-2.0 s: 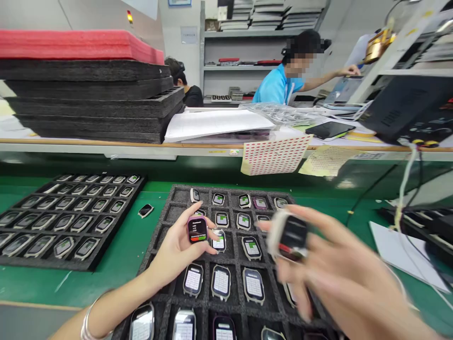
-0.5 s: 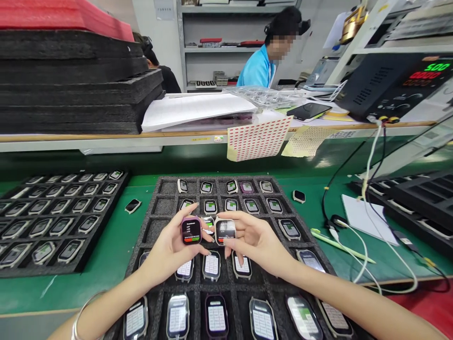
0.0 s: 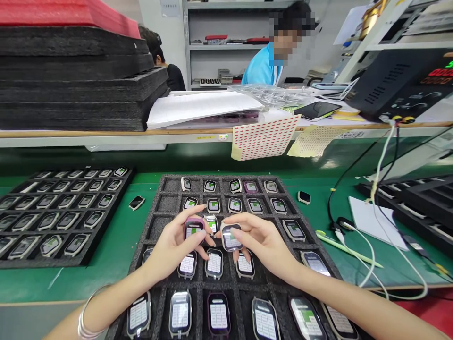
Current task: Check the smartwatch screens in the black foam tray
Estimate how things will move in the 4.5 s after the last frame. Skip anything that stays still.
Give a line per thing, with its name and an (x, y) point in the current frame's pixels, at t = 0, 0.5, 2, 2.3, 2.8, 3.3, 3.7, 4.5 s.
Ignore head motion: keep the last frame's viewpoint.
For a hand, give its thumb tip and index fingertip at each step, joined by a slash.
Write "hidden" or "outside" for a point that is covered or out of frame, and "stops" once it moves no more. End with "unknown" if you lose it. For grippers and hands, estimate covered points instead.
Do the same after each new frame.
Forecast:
purple smartwatch: (195, 230) (193, 228) (162, 226) stops
silver smartwatch: (231, 236) (227, 235) (189, 226) stops
silver smartwatch: (148, 255) (148, 255) (151, 256) (150, 250) (189, 217) (189, 218) (189, 222) (191, 226)
silver smartwatch: (187, 264) (187, 264) (181, 259) (191, 263) (225, 229) (227, 226) (228, 227) (231, 231)
left hand: (205, 230)/(207, 205) (205, 237)/(200, 196) (151, 268)/(148, 251) (156, 262)/(157, 240) (198, 228)/(196, 209) (202, 225)/(198, 200) (195, 221)/(197, 206) (196, 235)/(198, 208)
right hand: (230, 231)/(223, 223) (225, 249)/(219, 221) (189, 269)/(184, 255) (201, 284)/(186, 250) (220, 248)/(222, 217) (230, 235)/(222, 211) (229, 229)/(221, 211) (233, 223)/(221, 215)

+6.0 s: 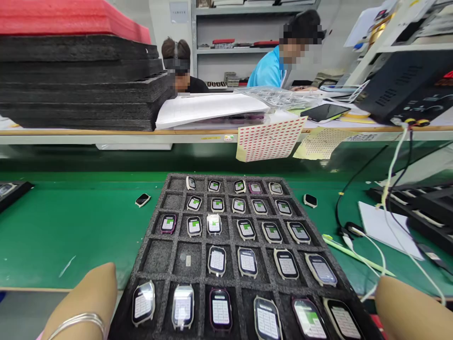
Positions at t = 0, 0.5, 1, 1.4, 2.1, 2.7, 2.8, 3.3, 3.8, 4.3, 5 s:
silver smartwatch: hidden hidden (168, 216) (203, 223) (200, 222) (199, 222) (200, 222) (199, 225) (196, 223) (184, 232) (169, 246)
silver smartwatch: hidden hidden (236, 222) (243, 226) (235, 228) (235, 228) (236, 227) (238, 231) (230, 235) (221, 237) (188, 263)

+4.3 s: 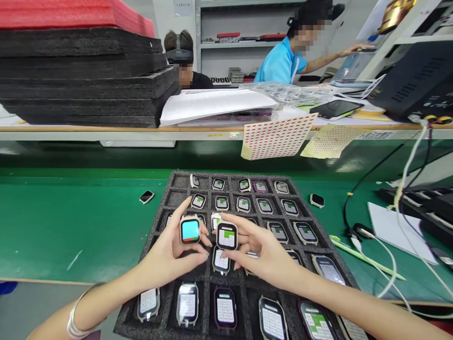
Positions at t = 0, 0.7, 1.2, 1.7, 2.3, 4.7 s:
silver smartwatch: (190, 230) (182, 241) (176, 249) stops
silver smartwatch: (226, 236) (197, 262) stops
silver smartwatch: (221, 261) (221, 261) (225, 263) (239, 209) (238, 226) hidden
silver smartwatch: (252, 264) (252, 264) (255, 266) (273, 225) (274, 232) hidden
left hand: (205, 248)/(193, 197) (188, 258)/(194, 248) (218, 271)/(224, 256) (249, 226)/(245, 198) (243, 236)/(249, 207) unknown
right hand: (228, 252)/(220, 214) (259, 271)/(254, 263) (259, 281)/(255, 259) (263, 241)/(260, 211) (271, 226)/(261, 217) unknown

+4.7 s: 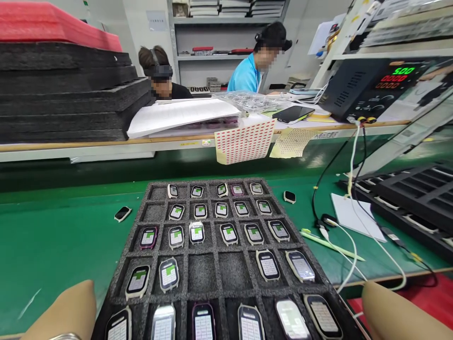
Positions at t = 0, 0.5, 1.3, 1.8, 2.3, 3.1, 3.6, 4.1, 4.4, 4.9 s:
silver smartwatch: hidden (153, 207) (202, 230) (205, 237) (202, 234) (200, 233) (199, 240) (201, 279) stops
silver smartwatch: hidden (232, 220) (233, 228) (237, 235) (233, 233) (231, 238) (227, 255) (231, 269) stops
silver smartwatch: (268, 264) (268, 264) (268, 264) (268, 264) (268, 264) (268, 264) (268, 264) (268, 264) (278, 275) (277, 282)
silver smartwatch: (300, 265) (300, 265) (300, 265) (300, 265) (300, 265) (300, 265) (300, 265) (300, 265) (309, 271) (350, 277)

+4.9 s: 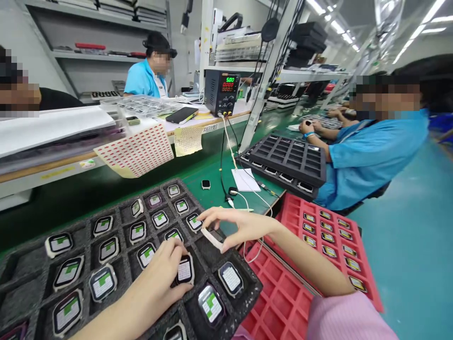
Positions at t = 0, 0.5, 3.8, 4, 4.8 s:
silver smartwatch: (184, 270) (119, 257) hidden hidden (101, 276)
silver smartwatch: (212, 238) (153, 234) hidden (139, 245) (124, 262)
left hand: (186, 279)/(192, 260) (132, 268)/(135, 241) unknown
right hand: (222, 254)/(204, 231) (158, 255)/(156, 220) unknown

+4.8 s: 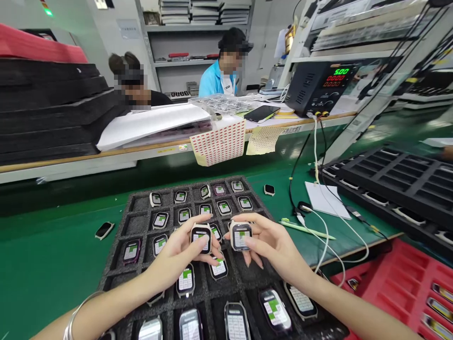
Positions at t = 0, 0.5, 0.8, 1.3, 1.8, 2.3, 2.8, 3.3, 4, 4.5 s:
silver smartwatch: (201, 239) (199, 237) (199, 240) (198, 238) (201, 241) (203, 243) (206, 248) (231, 267) (248, 263) (248, 263)
silver smartwatch: (241, 236) (236, 237) (241, 240) (235, 243) (238, 246) (240, 245) (244, 248) (260, 260) (282, 262) (282, 262)
dark purple smartwatch: (274, 310) (274, 310) (274, 310) (274, 310) (274, 310) (274, 310) (274, 310) (274, 310) (274, 310) (275, 322)
left hand: (207, 234)/(212, 215) (212, 246)/(209, 211) (210, 244)/(212, 218) (212, 252)/(209, 215) (215, 249)/(212, 215) (217, 261)/(210, 216) (219, 261)/(213, 222) (235, 280)/(241, 252) (267, 304)/(259, 279) (274, 332)/(271, 308)
right hand: (241, 235)/(233, 219) (241, 246)/(230, 218) (242, 233)/(233, 223) (237, 258)/(228, 224) (244, 260)/(231, 226) (244, 258)/(232, 226) (251, 254)/(236, 229) (263, 285)/(250, 240) (317, 309)/(300, 287) (310, 334)/(294, 297)

